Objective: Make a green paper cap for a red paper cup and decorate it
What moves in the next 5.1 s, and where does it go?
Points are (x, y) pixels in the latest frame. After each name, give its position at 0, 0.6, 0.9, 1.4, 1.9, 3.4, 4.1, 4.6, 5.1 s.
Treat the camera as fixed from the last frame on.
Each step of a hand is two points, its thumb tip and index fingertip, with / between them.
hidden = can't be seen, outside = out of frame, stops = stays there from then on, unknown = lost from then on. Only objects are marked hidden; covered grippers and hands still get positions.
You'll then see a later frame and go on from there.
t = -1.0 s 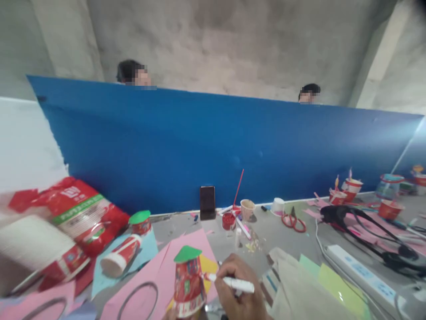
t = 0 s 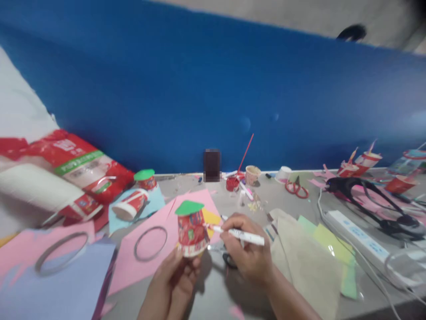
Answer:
red paper cup with green cap: (192, 228) (193, 225) (191, 223) (195, 227) (199, 224) (199, 226) (204, 231) stops
white acrylic marker with red tip: (236, 234) (256, 223) (240, 235) (238, 241) (227, 256) (244, 251) (244, 243) (248, 246) (247, 246)
left hand: (189, 254)/(184, 250) (183, 252)/(182, 252) (180, 252)/(173, 260) (184, 255)/(178, 262) (190, 247)/(189, 248) (195, 249)/(196, 251) (199, 251)/(197, 267) (192, 248)/(191, 240) (192, 249)/(191, 243)
right hand: (227, 233)/(224, 239) (246, 220)/(239, 218) (228, 249)/(226, 240) (227, 246)/(220, 249) (220, 257)/(208, 255) (231, 243)/(227, 247) (231, 237)/(229, 241) (238, 237)/(234, 242) (235, 237)/(231, 243)

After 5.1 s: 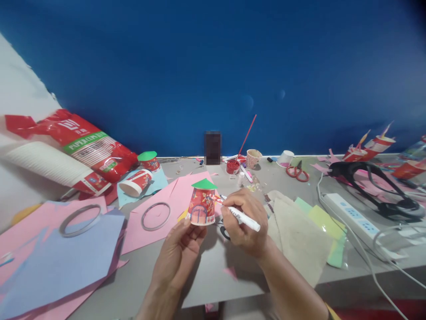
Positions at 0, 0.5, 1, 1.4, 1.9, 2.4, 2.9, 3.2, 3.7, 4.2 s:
red paper cup with green cap: (202, 203) (202, 203) (198, 201) (184, 203) (187, 205) (189, 201) (178, 197) (178, 205) (190, 213) (198, 216)
white acrylic marker with red tip: (238, 213) (236, 214) (245, 200) (224, 211) (222, 223) (212, 229) (224, 223) (230, 198) (226, 205) (229, 205)
left hand: (191, 219)/(189, 214) (190, 220)/(189, 214) (187, 223)/(185, 218) (176, 224)/(173, 220) (180, 225)/(174, 224) (177, 222)/(178, 220) (180, 221)/(178, 216) (179, 226)/(180, 225) (189, 238)/(194, 244) (194, 241)/(200, 247)
right hand: (227, 206)/(223, 210) (227, 206)/(223, 211) (236, 198)/(231, 195) (219, 215)/(211, 211) (214, 218)/(207, 219) (210, 231)/(199, 230) (218, 223)/(211, 222) (219, 194)/(219, 195) (209, 202)/(210, 204) (208, 207)/(212, 205)

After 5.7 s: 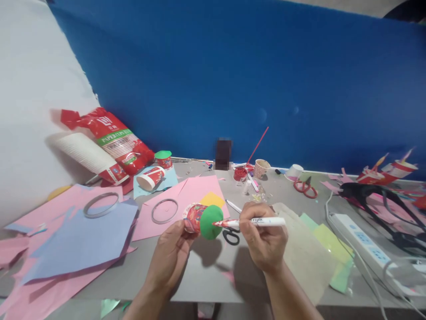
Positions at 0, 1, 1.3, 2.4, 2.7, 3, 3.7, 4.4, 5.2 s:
white acrylic marker with red tip: (250, 222) (251, 214) (252, 213) (252, 214) (254, 214) (253, 216) (255, 217) (250, 218) (248, 220)
left hand: (184, 219)/(190, 221) (187, 220)/(191, 224) (186, 220)/(187, 223) (184, 220)/(188, 216) (185, 220)/(189, 210) stops
right hand: (240, 218)/(240, 225) (243, 210)/(242, 216) (245, 208)/(244, 215) (247, 209)/(245, 217) (249, 209)/(246, 216) (247, 211)/(245, 219) (247, 212)/(247, 219) (240, 214)/(243, 224) (238, 218)/(239, 226)

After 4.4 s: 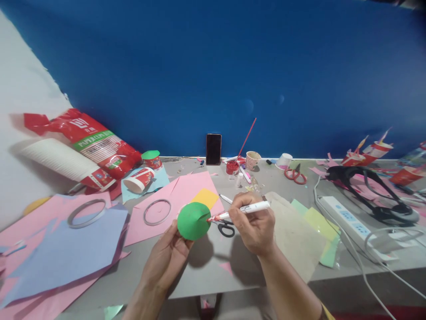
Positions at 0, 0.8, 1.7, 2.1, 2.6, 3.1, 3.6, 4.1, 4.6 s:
white acrylic marker with red tip: (240, 211) (238, 213) (235, 216) (235, 215) (234, 216) (234, 216) (235, 215) (237, 215) (234, 217)
left hand: (178, 221)/(183, 208) (178, 221)/(181, 209) (177, 221)/(181, 215) (177, 222)/(181, 216) stops
right hand: (230, 208)/(233, 218) (228, 212)/(229, 219) (224, 213)/(224, 221) (226, 210)/(225, 218) (223, 212)/(224, 220) (224, 213)/(225, 221) (224, 211)/(224, 220) (227, 211)/(228, 219) (222, 215)/(223, 222)

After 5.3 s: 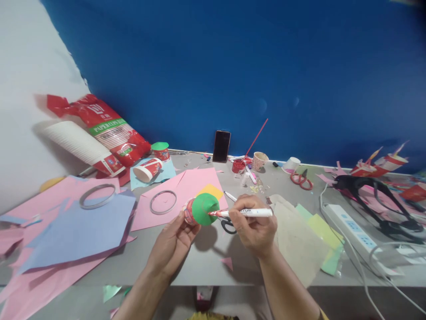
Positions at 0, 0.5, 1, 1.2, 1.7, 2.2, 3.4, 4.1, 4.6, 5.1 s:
red paper cup with green cap: (202, 210) (201, 208) (200, 194) (205, 187) (209, 190) (213, 191) stops
white acrylic marker with red tip: (242, 212) (245, 209) (256, 194) (260, 184) (246, 184) stops
left hand: (184, 213)/(189, 210) (185, 214)/(188, 208) (187, 201)/(189, 197) (193, 197)/(194, 195) (204, 202)/(202, 204) (206, 200)/(208, 206) stops
right hand: (231, 209)/(232, 216) (237, 204)/(237, 212) (251, 189)/(248, 192) (255, 178)/(251, 183) (240, 183)/(238, 183) stops

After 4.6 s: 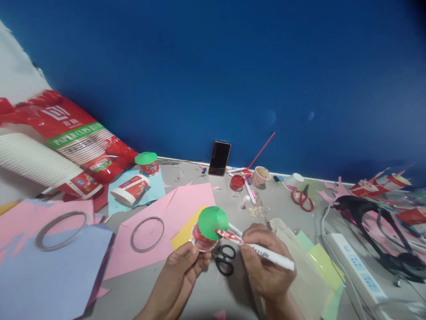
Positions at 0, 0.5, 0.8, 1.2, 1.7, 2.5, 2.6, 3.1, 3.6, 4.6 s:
right hand: (243, 244)/(242, 246) (246, 241)/(244, 243) (249, 242)/(247, 247) (247, 245)/(246, 248) (247, 243)/(247, 248) (248, 242)/(246, 245) (249, 241)/(247, 244) (253, 242)/(251, 245) (250, 244)/(247, 249) (251, 244)/(248, 250)

